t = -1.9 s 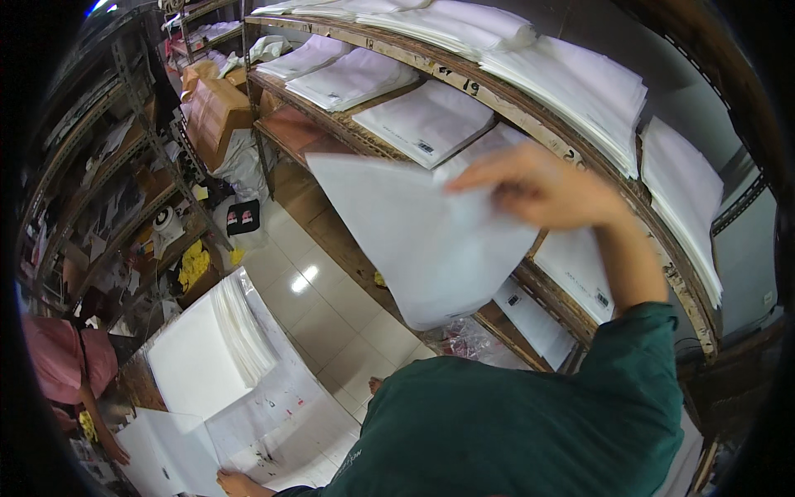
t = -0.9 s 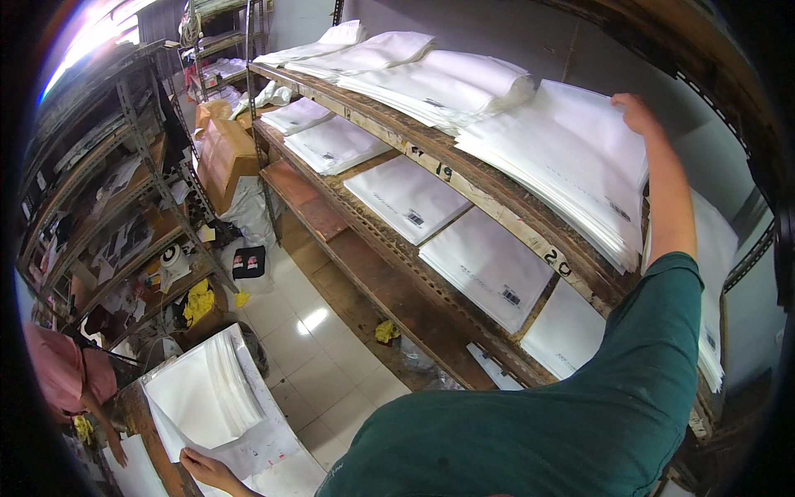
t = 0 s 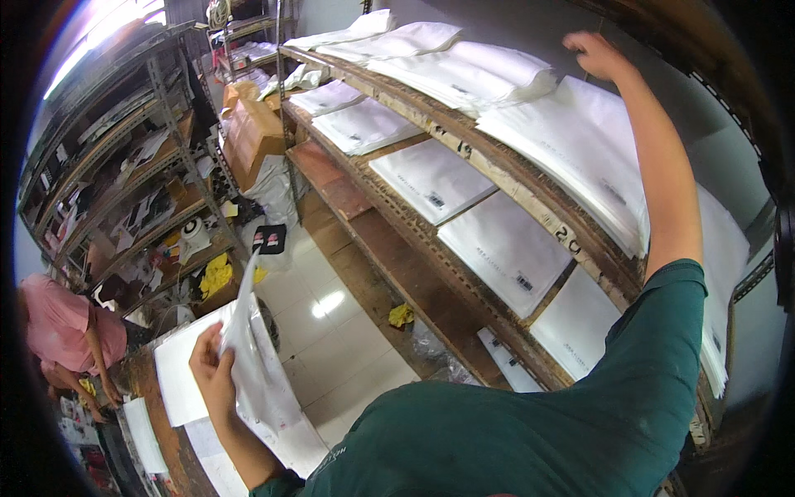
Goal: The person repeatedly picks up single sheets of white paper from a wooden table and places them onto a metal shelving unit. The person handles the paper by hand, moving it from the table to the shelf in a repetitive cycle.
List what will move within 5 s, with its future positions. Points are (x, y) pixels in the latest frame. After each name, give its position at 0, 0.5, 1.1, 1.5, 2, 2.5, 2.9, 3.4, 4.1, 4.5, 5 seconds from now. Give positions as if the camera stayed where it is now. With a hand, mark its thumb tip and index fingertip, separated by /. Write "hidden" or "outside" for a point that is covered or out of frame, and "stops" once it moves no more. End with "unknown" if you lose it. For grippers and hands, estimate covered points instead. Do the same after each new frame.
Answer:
white printed sheet: (248, 354) (293, 260) (339, 285) (322, 261) (309, 268) (295, 263) (275, 179) (390, 61) (483, 78) (455, 63) (455, 63)
white printed sheet: hidden hidden (131, 439) (131, 439) (131, 439) (176, 452) (168, 436) (172, 406) (159, 358) (157, 321) (194, 262)
left hand: (231, 353)/(219, 325) (296, 297)/(284, 292) (297, 399)/(284, 403) (274, 431)/(269, 439) (218, 449)/(225, 447) (213, 457)/(207, 463) (176, 452)/(188, 452) (154, 411)/(160, 413) (146, 371)/(151, 364) (144, 328)/(150, 322) (191, 282)/(196, 277)
right hand: (587, 60)/(569, 46) (281, 298)/(283, 286) (352, 256)/(343, 250) (328, 239)/(318, 234) (322, 237)/(314, 234) (307, 229)/(303, 225) (279, 113)/(267, 108) (498, 8)/outside (561, 67)/(561, 62) (517, 15)/(523, 13) (218, 213)/(203, 197)

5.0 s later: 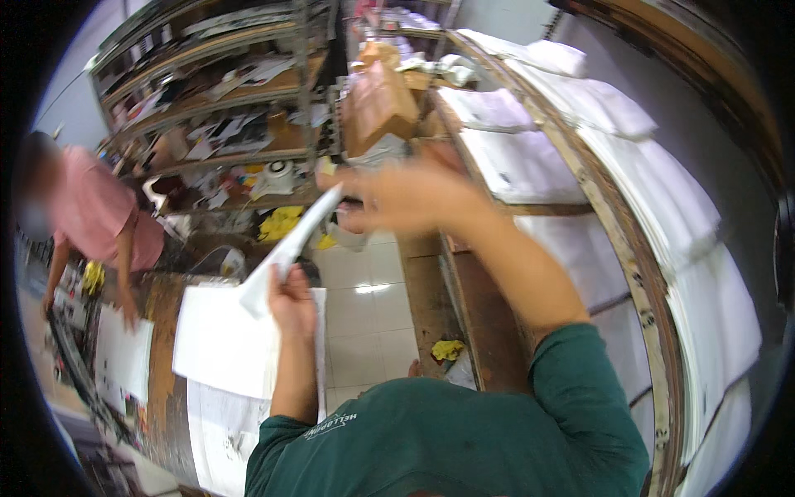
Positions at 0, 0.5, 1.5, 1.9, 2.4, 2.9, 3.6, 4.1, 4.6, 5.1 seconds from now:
white printed sheet: (288, 248) (387, 255) (402, 214) (400, 184) (547, 80) (617, 134) (609, 136) (573, 122) stops
white printed sheet: (127, 352) (127, 352) (154, 350) (147, 339) (179, 266) (258, 176) (294, 163) (314, 114) (282, 179) (364, 207)
left hand: (274, 266)/(282, 262) (350, 288)/(357, 288) (167, 367)/(179, 362) (156, 361)/(157, 376) (176, 268)/(167, 282) (224, 185)/(208, 198) (247, 164)/(233, 167) (289, 156)/(285, 144) (322, 204)/(321, 178) (291, 282)/(267, 274)
right hand: (353, 222)/(337, 184) (413, 234)/(410, 218) (425, 192)/(421, 182) (420, 130)/(399, 123) (619, 55)/(613, 50) (672, 124)/(669, 121) (632, 112)/(637, 114) (520, 20)/(518, 10) (357, 167)/(357, 165) (409, 172)/(395, 171)

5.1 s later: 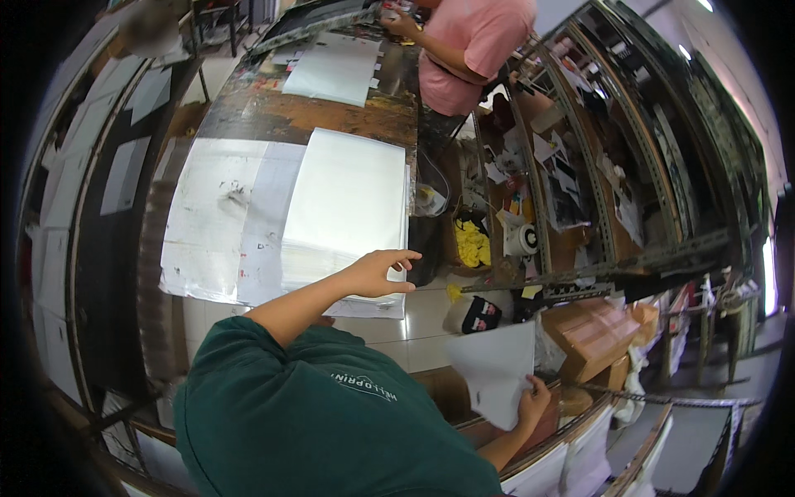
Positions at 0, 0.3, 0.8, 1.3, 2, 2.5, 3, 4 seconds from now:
white printed sheet: (494, 369) (488, 381) (473, 363) (491, 353) (668, 403) (645, 485) (628, 494) (638, 488)
white printed sheet: (333, 70) (333, 70) (333, 70) (332, 107) (433, 177) (507, 254) (540, 273) (544, 290)
left hand: (411, 289)/(419, 257) (418, 267)/(422, 243) (413, 175)/(414, 168) (314, 127)/(317, 138) (445, 178)/(433, 155) (513, 243)/(508, 223) (548, 265)/(553, 247) (545, 289)/(556, 274)
right hand: (529, 392)/(530, 378) (525, 392)/(526, 379) (525, 387)/(526, 371) (524, 392)/(527, 378) (692, 431)/(694, 424) unknown

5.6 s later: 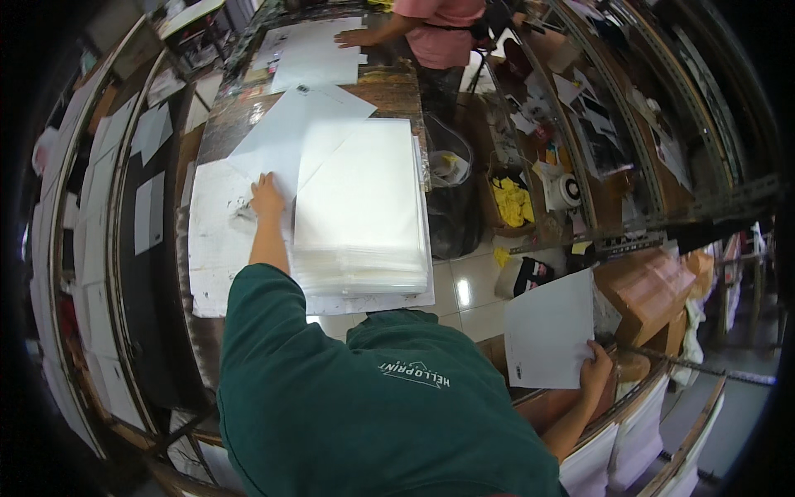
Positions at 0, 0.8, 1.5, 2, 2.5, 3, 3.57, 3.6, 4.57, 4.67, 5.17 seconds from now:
white printed sheet: (549, 332) (612, 347) (633, 436) (640, 432) stops
white printed sheet: (298, 139) (291, 135) (420, 138) (532, 186) (585, 238) (600, 285) (549, 305) (548, 306) (555, 303) (579, 319) (617, 455)
white printed sheet: hidden hidden hidden hidden hidden (324, 54) (324, 54) (324, 54) (302, 98) (296, 92) (342, 119)
left hand: (278, 192)/(275, 173) (256, 148)/(251, 140) (451, 109)/(448, 98) (572, 166)/(573, 151) (600, 231)/(613, 201) (575, 276)/(574, 239) (480, 228)/(473, 213) (469, 224)/(462, 211) (311, 126)/(300, 116) (302, 127)/(294, 122) (348, 126)/(331, 123)
right hand: (592, 363)/(592, 343) (633, 380)/(641, 359) (614, 479)/(622, 478) (624, 443)/(630, 446) (641, 428)/(651, 430) (562, 328)/(568, 312) (576, 329)/(579, 312) (576, 331)/(579, 315) (577, 340)/(584, 324) (581, 349)/(591, 330) outside

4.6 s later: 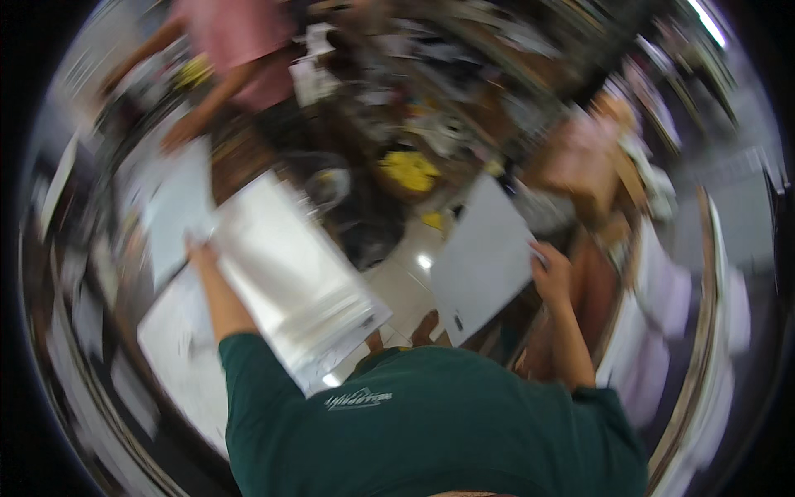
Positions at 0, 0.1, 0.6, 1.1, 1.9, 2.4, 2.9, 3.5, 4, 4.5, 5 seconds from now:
white printed sheet: (482, 258) (506, 257) (642, 327) (620, 365) (629, 373) stops
white printed sheet: (180, 214) (172, 212) (220, 212) (291, 183) (364, 223) (467, 327) (421, 384) (421, 409) (411, 421) (423, 441) (561, 464)
white printed sheet: hidden hidden hidden hidden hidden hidden (154, 181) (154, 181) (178, 214) (177, 229) (177, 231)
left hand: (200, 235)/(187, 232) (195, 239)/(186, 239) (223, 220)/(208, 226) (289, 179)/(271, 178) (433, 247)/(428, 215) (481, 323)/(496, 317) (332, 387)/(330, 360) (223, 322)/(217, 310) (163, 263)/(184, 255) (184, 261)/(180, 249) (157, 273)/(155, 269)
right hand: (538, 260)/(534, 242) (547, 265)/(545, 243) (656, 391)/(666, 382) (626, 427)/(633, 423) (626, 379)/(633, 377) (579, 337)/(591, 335) (502, 387)/(502, 386) (493, 396)/(492, 376) (500, 428)/(503, 404) (477, 443)/(479, 420) outside/(606, 495)

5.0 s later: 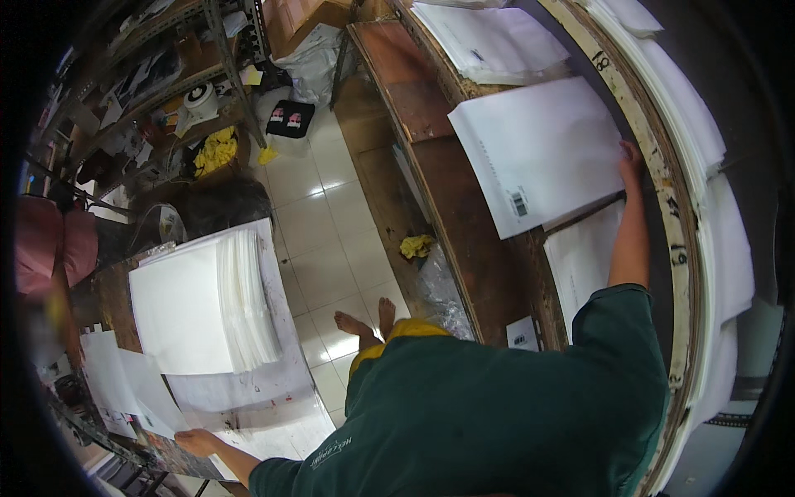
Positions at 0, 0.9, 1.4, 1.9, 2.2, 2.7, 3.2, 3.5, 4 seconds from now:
white printed sheet: (540, 152) (558, 162) stops
white printed sheet: (152, 395) (179, 416) (310, 321) (354, 372) (391, 348) (405, 351) (406, 367) (400, 386) (421, 405)
white printed sheet: hidden hidden hidden (116, 410) (116, 410) (116, 410) (116, 410) (116, 410) (152, 395)
left hand: (179, 434)/(178, 435) (175, 463)/(147, 458) (313, 306)/(267, 261) (374, 347)/(354, 321) (292, 395)/(274, 381) (224, 418)/(222, 401) (190, 430)/(193, 403) (180, 438)/(183, 404) (180, 406)/(183, 405)
right hand: (623, 159)/(619, 140) (553, 151)/(562, 139) (485, 170)/(466, 136) (367, 294)/(369, 284) (415, 280)/(408, 272) (472, 288)/(459, 269) (479, 306)/(463, 285) (487, 323)/(467, 303) (490, 328)/(469, 307)

